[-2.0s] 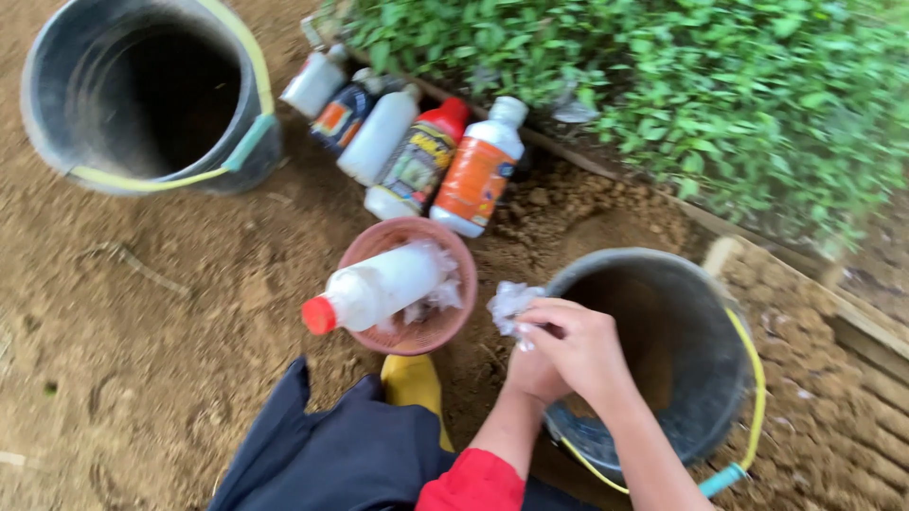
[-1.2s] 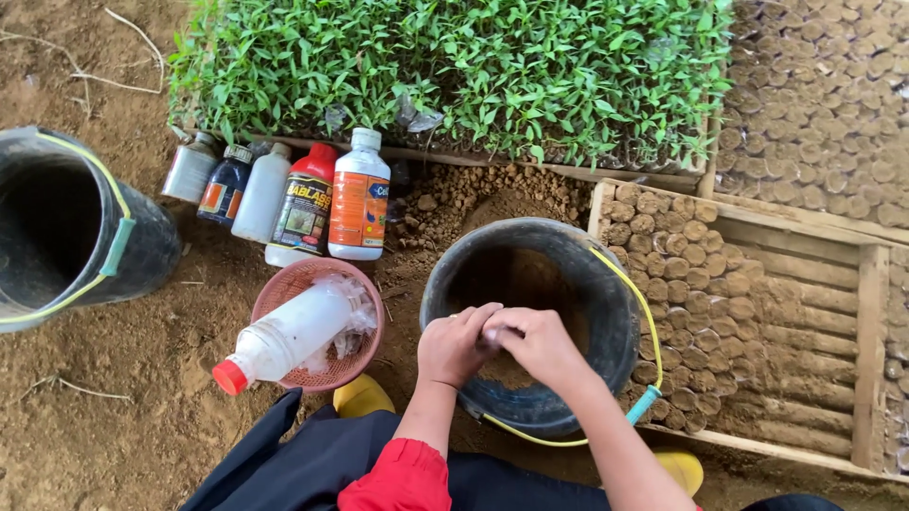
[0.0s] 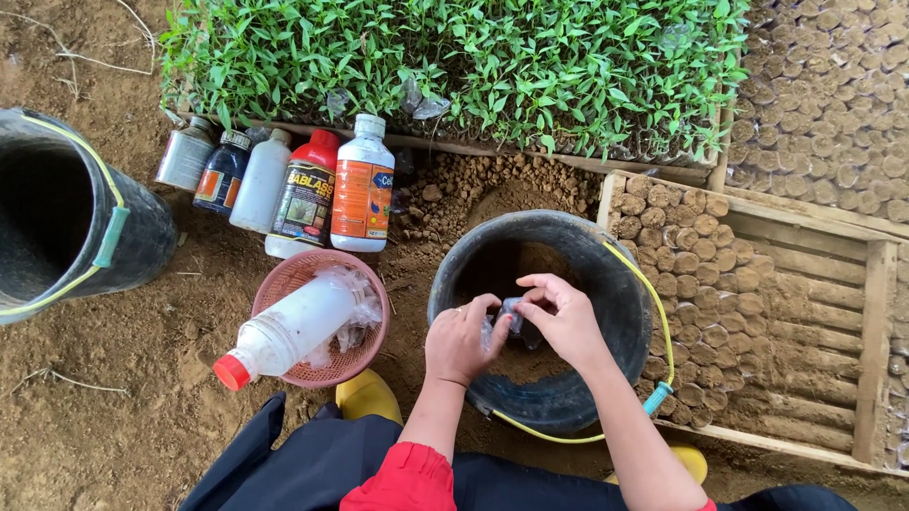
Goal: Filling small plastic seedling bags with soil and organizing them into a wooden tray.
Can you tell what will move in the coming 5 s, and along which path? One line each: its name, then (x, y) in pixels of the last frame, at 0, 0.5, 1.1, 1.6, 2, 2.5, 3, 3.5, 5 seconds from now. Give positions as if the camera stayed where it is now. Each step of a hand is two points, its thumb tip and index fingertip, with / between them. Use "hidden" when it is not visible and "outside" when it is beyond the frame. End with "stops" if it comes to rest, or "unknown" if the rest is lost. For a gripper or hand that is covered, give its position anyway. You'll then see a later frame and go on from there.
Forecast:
left hand: (506, 318)/(493, 306) (498, 307)/(490, 308) (495, 309)/(496, 294) (488, 314)/(493, 278) (498, 316)/(498, 295) (492, 318)/(490, 332) (493, 313)/(490, 312) (498, 310)/(487, 316) (492, 305)/(487, 303)
right hand: (521, 307)/(517, 284) (532, 310)/(527, 297) (537, 311)/(529, 302) (501, 321)/(498, 286) (504, 315)/(504, 310) (532, 305)/(527, 304) (529, 304)/(519, 304) (519, 320)/(512, 316) (478, 343)/(480, 314)

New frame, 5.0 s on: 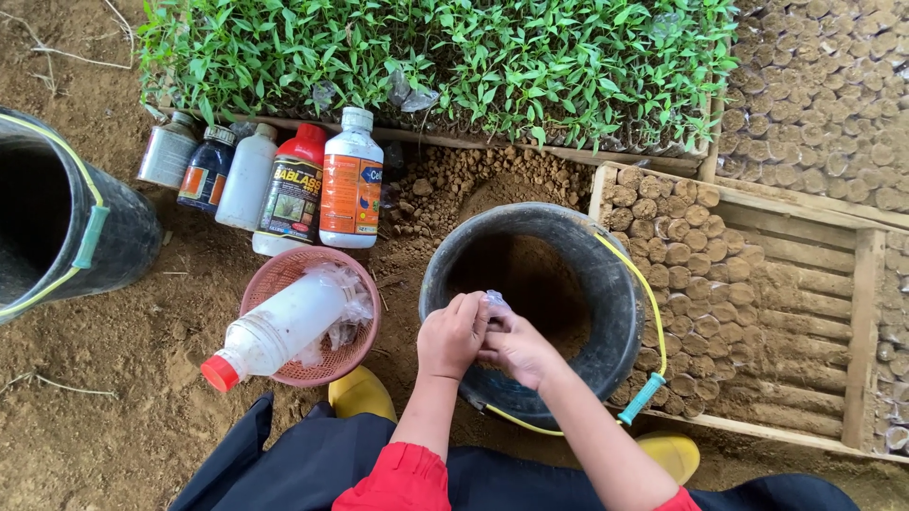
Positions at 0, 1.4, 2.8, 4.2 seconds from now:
right hand: (471, 340)/(472, 311) (499, 315)/(491, 300) (502, 302)/(503, 304) (488, 308)/(486, 292)

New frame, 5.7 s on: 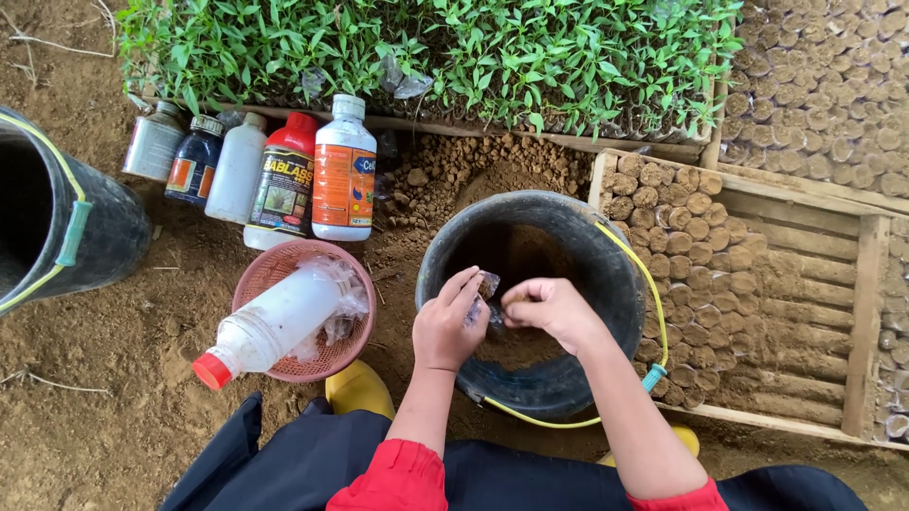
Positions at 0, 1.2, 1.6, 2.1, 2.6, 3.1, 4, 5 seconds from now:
right hand: (511, 313)/(504, 301) (532, 281)/(529, 262) (507, 312)/(501, 300) (484, 287)/(488, 284) (484, 290)/(496, 287) (504, 291)/(503, 293) (499, 297)/(493, 270) (516, 294)/(498, 260)

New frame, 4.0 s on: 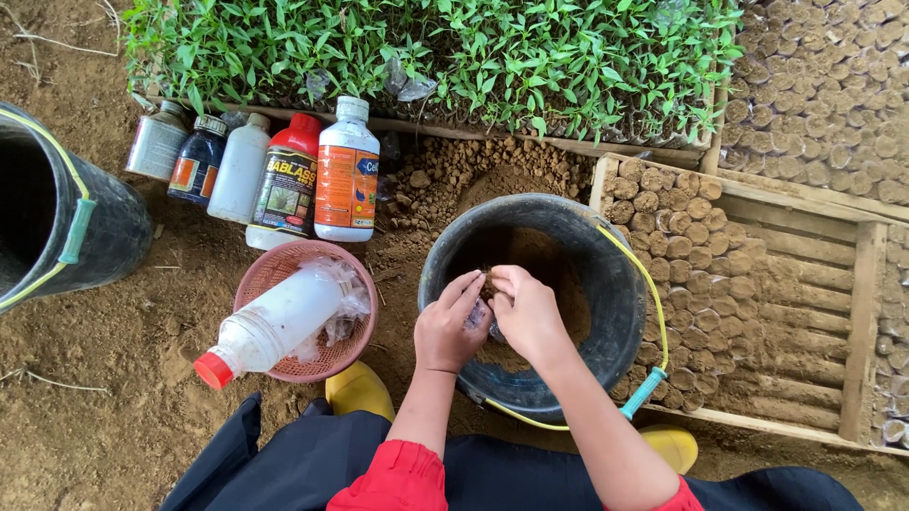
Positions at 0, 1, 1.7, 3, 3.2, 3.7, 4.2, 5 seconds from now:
small clear plastic seedling bag: (489, 285) (501, 296) (495, 303) stops
left hand: (480, 301)/(482, 278) (487, 312)/(486, 265) (493, 316)/(492, 293) (487, 305)/(484, 300) (487, 306)/(484, 302) (485, 305)/(484, 301) (489, 303)/(483, 298) (483, 301)/(479, 289)
right hand: (499, 299)/(493, 271) (515, 296)/(498, 262) (513, 298)/(503, 275) (518, 298)/(514, 280) (511, 304)/(506, 289) (516, 312)/(500, 291) (506, 314)/(506, 303) (498, 304)/(503, 281)

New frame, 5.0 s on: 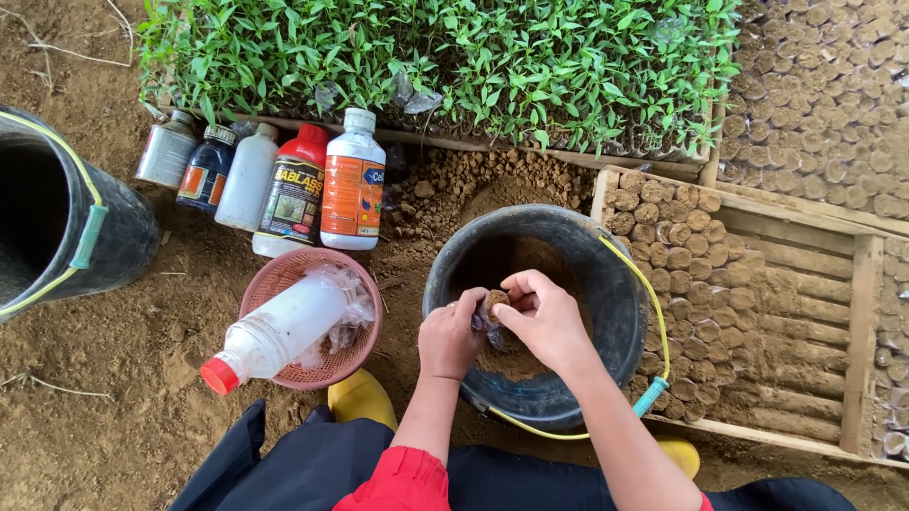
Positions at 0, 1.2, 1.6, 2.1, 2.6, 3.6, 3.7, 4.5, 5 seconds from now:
left hand: (485, 309)/(481, 297) (496, 315)/(491, 290) (494, 315)/(490, 290) (500, 314)/(489, 292) (496, 320)/(486, 291) (496, 321)/(487, 290) (497, 321)/(488, 291) (489, 314)/(490, 289) (501, 323)/(487, 291)
right hand: (500, 312)/(505, 290) (502, 314)/(503, 290) (524, 291)/(518, 272) (515, 310)/(509, 300) (529, 260)/(514, 271) (508, 310)/(496, 278) (504, 322)/(496, 276) (485, 334)/(495, 309) (487, 328)/(495, 320)

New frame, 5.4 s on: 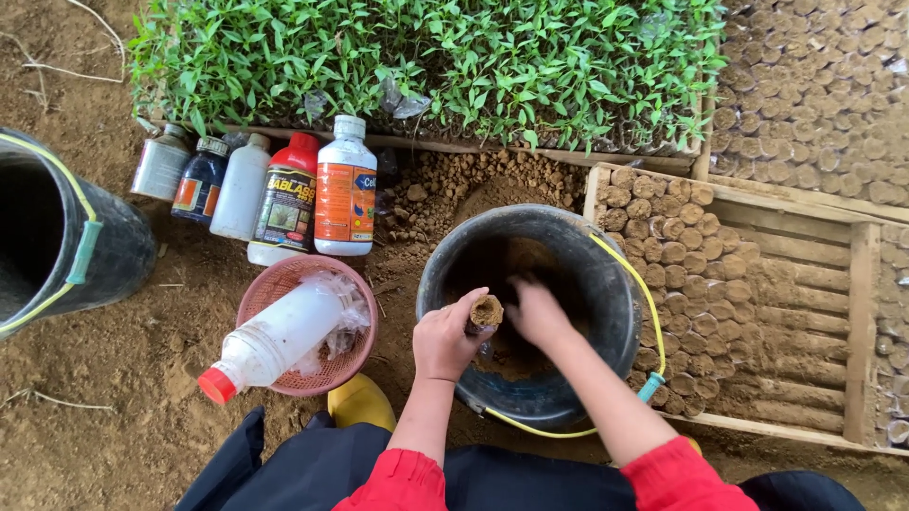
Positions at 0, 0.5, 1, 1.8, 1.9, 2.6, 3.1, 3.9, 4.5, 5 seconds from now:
right hand: (508, 310)/(510, 283) (492, 353)/(495, 343) (513, 293)/(504, 299) (508, 276)/(488, 298) (506, 279)/(485, 300) (478, 300)/(483, 271) (490, 281)/(481, 266) (476, 298)/(471, 275) (483, 291)/(476, 275) (489, 295)/(483, 276)

